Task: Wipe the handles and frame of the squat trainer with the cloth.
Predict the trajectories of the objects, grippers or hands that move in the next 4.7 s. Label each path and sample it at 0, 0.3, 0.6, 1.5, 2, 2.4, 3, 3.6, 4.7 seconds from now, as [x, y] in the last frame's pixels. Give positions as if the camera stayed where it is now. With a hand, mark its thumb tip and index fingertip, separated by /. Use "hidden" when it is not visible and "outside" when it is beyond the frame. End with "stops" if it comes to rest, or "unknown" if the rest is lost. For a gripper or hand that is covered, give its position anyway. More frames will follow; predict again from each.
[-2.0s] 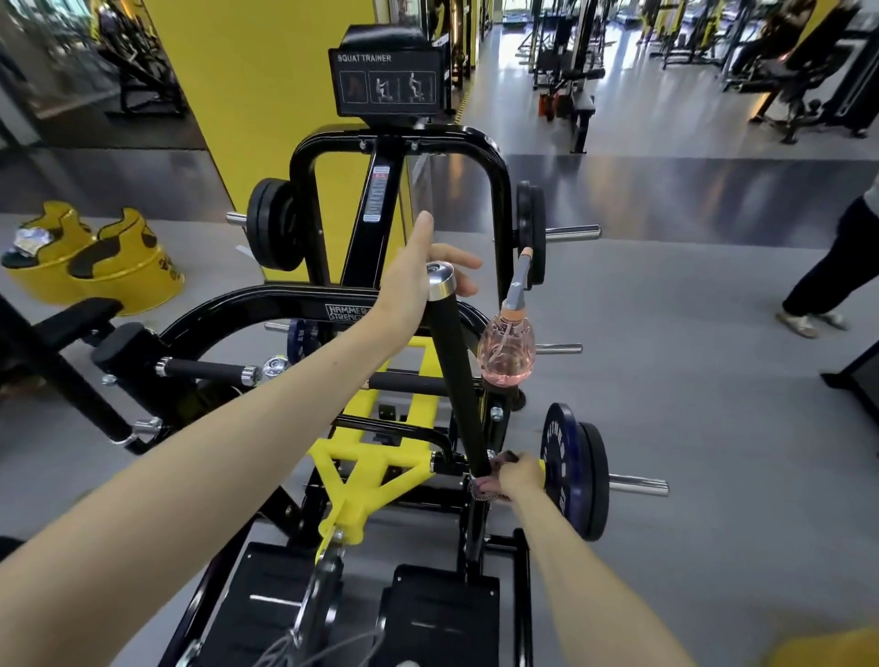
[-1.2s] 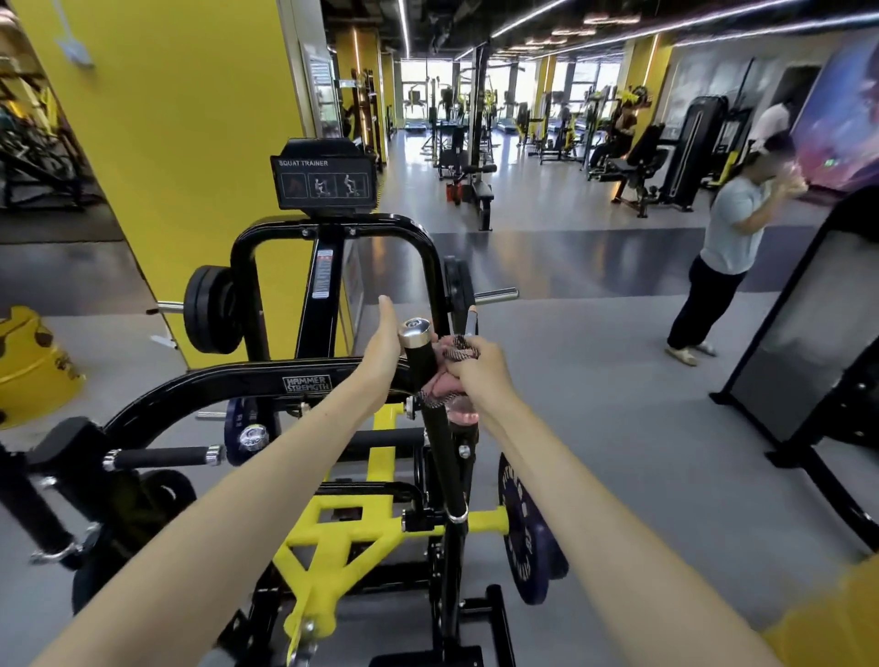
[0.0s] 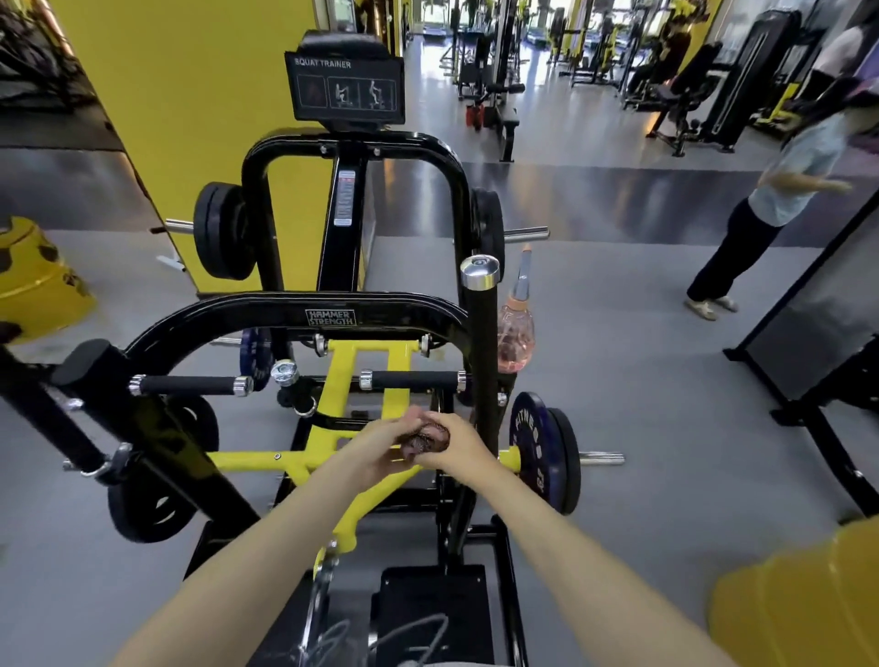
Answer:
pink cloth: [423, 439] [397, 450] [428, 450] [498, 483] [516, 450] [493, 434] [480, 497] [490, 444] [486, 449]
left hand: [424, 421]/[429, 431] [405, 448]/[408, 437] [423, 462]/[421, 437] [498, 486]/[501, 491] [468, 492]/[473, 490] [445, 507]/[459, 503] [479, 475]/[486, 487] [479, 445]/[487, 445] [485, 468]/[479, 468]
right hand: [413, 461]/[417, 415] [421, 454]/[410, 443] [492, 489]/[483, 490] [506, 485]/[516, 476] [521, 451]/[528, 446] [501, 448]/[478, 435] [476, 502]/[470, 504] [504, 497]/[499, 478] [496, 477]/[495, 464]

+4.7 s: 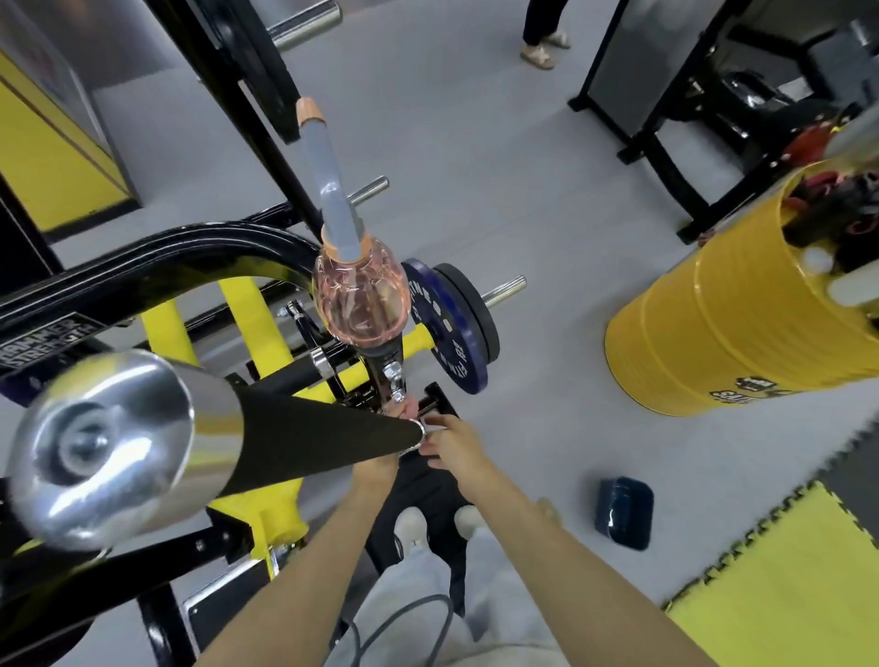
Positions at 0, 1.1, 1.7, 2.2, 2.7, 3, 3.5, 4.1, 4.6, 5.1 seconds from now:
pink cloth: [401, 408] [418, 403] [413, 456] [413, 459] [430, 446] [427, 441] [404, 460] [466, 465] [474, 355] [442, 361]
pink spray bottle with gray nozzle: [358, 281] [358, 281] [358, 281] [358, 281] [358, 281] [358, 281] [358, 281] [358, 281] [358, 281] [350, 302]
left hand: [410, 432]/[403, 439] [407, 414]/[423, 394] [406, 465]/[403, 444] [409, 470]/[402, 439] [438, 454]/[433, 437] [439, 454]/[421, 431] [409, 475]/[393, 441] [419, 516]/[415, 481] [338, 292]/[250, 232] [379, 253]/[364, 239]
right hand: [429, 438]/[420, 422] [471, 448]/[458, 441] [468, 452]/[451, 441] [449, 452]/[430, 441] [473, 445]/[457, 432] [497, 447]/[478, 434] [462, 466]/[449, 468] [444, 445]/[449, 455] [465, 323]/[449, 316] [434, 343]/[384, 313]

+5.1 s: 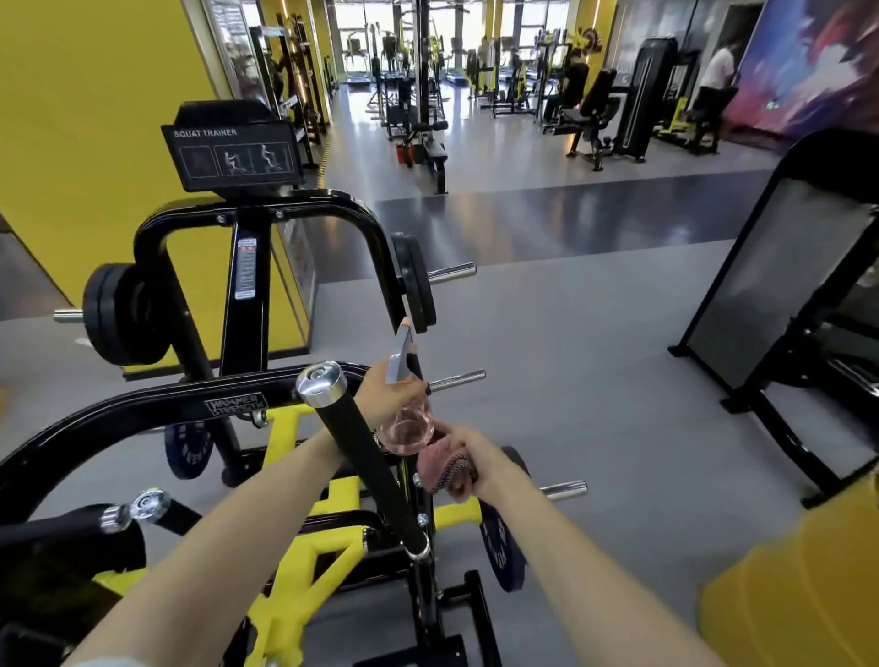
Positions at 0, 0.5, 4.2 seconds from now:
pink cloth: [446, 468] [458, 546] [336, 515]
pink spray bottle with gray nozzle: [405, 415] [306, 508] [412, 407]
left hand: [426, 387]/[421, 378] [331, 460]/[322, 453] [366, 410]/[331, 364]
right hand: [442, 449]/[422, 427] [462, 534]/[453, 547] [343, 492]/[338, 501]

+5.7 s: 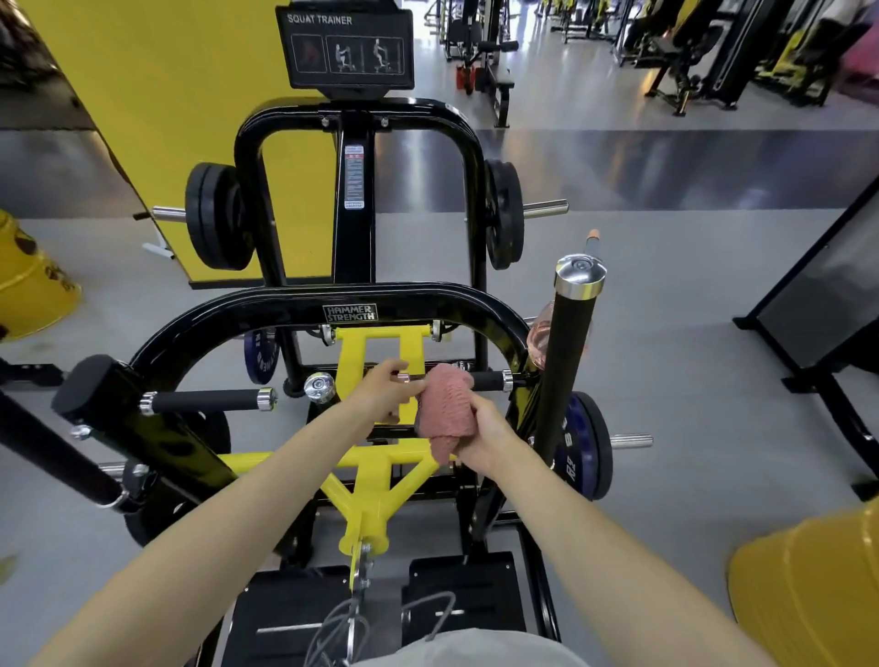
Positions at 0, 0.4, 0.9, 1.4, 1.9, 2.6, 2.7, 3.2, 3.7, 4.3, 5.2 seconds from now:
pink cloth: [445, 408] [435, 418] [416, 392] [431, 421] [423, 409] [432, 385] [430, 378] [431, 368] [409, 373] [428, 389] [424, 377]
left hand: [426, 381]/[411, 370] [411, 410]/[410, 406] [416, 362]/[412, 360] [407, 360]/[420, 397] [386, 388]/[395, 369] [384, 349]/[396, 346] [378, 345]/[399, 346] [389, 324]/[401, 331] [421, 357]/[412, 318] [435, 387]/[433, 380] [405, 386]/[419, 380]
right hand: [456, 388]/[432, 397] [441, 405]/[439, 395] [420, 401]/[418, 392] [440, 381]/[422, 380] [437, 375]/[439, 377] [445, 371]/[454, 354] [446, 369]/[457, 356] [448, 341]/[457, 341] [462, 367]/[472, 358] [432, 388]/[425, 373] [451, 393]/[442, 369]

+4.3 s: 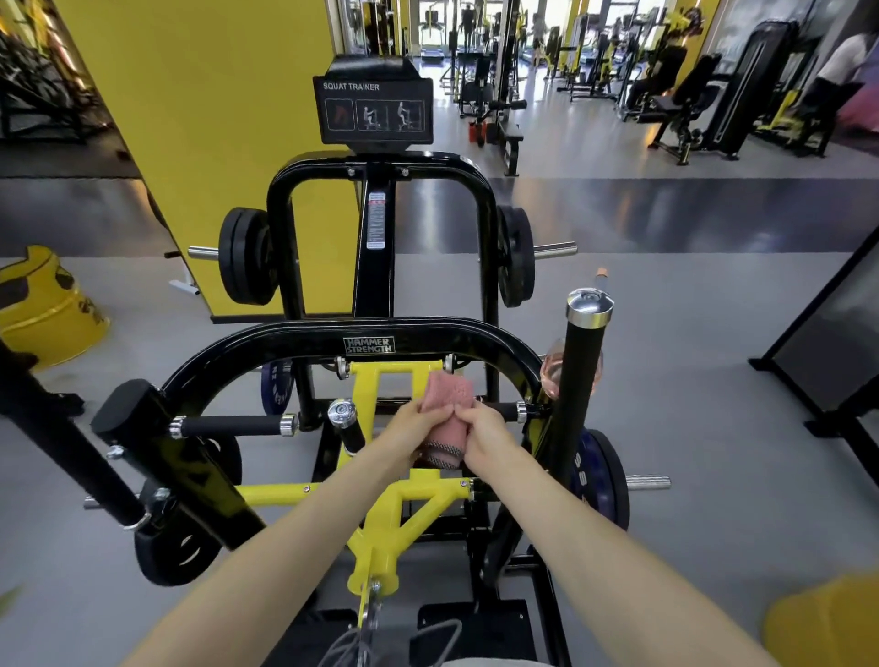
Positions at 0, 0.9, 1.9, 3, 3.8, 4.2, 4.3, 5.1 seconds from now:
pink cloth: [445, 417] [440, 407] [424, 442] [413, 415] [435, 407] [453, 409] [472, 406] [403, 416]
left hand: [453, 415]/[450, 409] [422, 415]/[435, 410] [417, 423]/[433, 420] [401, 428]/[421, 406] [424, 410]/[437, 402] [471, 410]/[481, 403] [497, 405]/[505, 404] [424, 441]/[443, 410]
right hand: [449, 416]/[443, 401] [467, 422]/[458, 400] [460, 406]/[453, 408] [453, 415]/[454, 409] [456, 406]/[454, 406] [494, 441]/[507, 405] [509, 436]/[519, 401] [506, 455]/[525, 405]

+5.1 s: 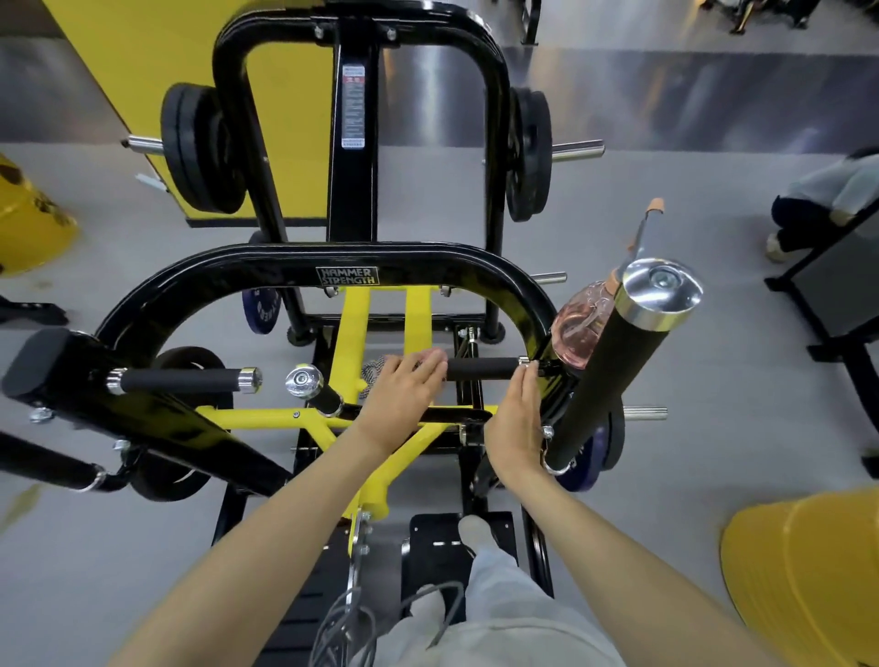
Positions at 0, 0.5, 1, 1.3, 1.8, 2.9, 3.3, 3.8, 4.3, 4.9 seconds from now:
pink cloth: [385, 371] [419, 352] [503, 356] [445, 359] [402, 390] [507, 398] [440, 402] [418, 395] [487, 397] [493, 405]
left hand: [410, 399]/[433, 365] [449, 343]/[450, 356] [492, 351]/[508, 358] [427, 351]/[442, 365] [391, 374]/[415, 358] [499, 389]/[516, 387] [422, 386]/[436, 379] [394, 391]/[413, 382] [462, 387]/[465, 386] [489, 391]/[504, 389]
right hand: [504, 417]/[529, 361] [509, 408]/[531, 357] [511, 414]/[527, 357] [514, 417]/[530, 361] [512, 418]/[526, 362] [511, 402]/[528, 358] [511, 431]/[533, 359] [509, 426]/[535, 355] [510, 443]/[537, 370] [511, 436]/[515, 395]

